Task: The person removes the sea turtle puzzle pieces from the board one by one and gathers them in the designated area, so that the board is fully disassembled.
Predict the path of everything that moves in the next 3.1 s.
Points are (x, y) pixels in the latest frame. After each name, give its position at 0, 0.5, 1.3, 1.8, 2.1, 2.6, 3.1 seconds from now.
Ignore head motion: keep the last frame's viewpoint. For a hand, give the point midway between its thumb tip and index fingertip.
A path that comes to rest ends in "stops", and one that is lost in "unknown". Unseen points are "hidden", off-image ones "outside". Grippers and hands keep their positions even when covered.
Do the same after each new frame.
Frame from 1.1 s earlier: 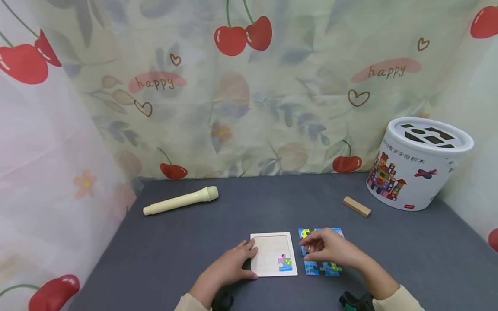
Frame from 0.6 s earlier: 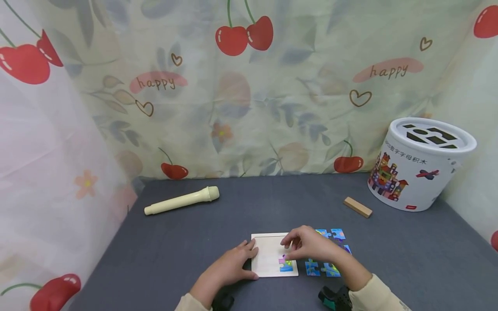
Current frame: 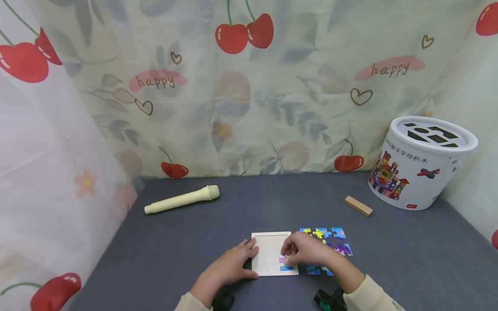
pink and blue corner puzzle piece: (286, 263) (286, 264) (288, 263) (309, 264) (321, 265) (342, 265) (352, 268)
right hand: (282, 257) (284, 257) (286, 251) (305, 252) (316, 252) (336, 252) (346, 255)

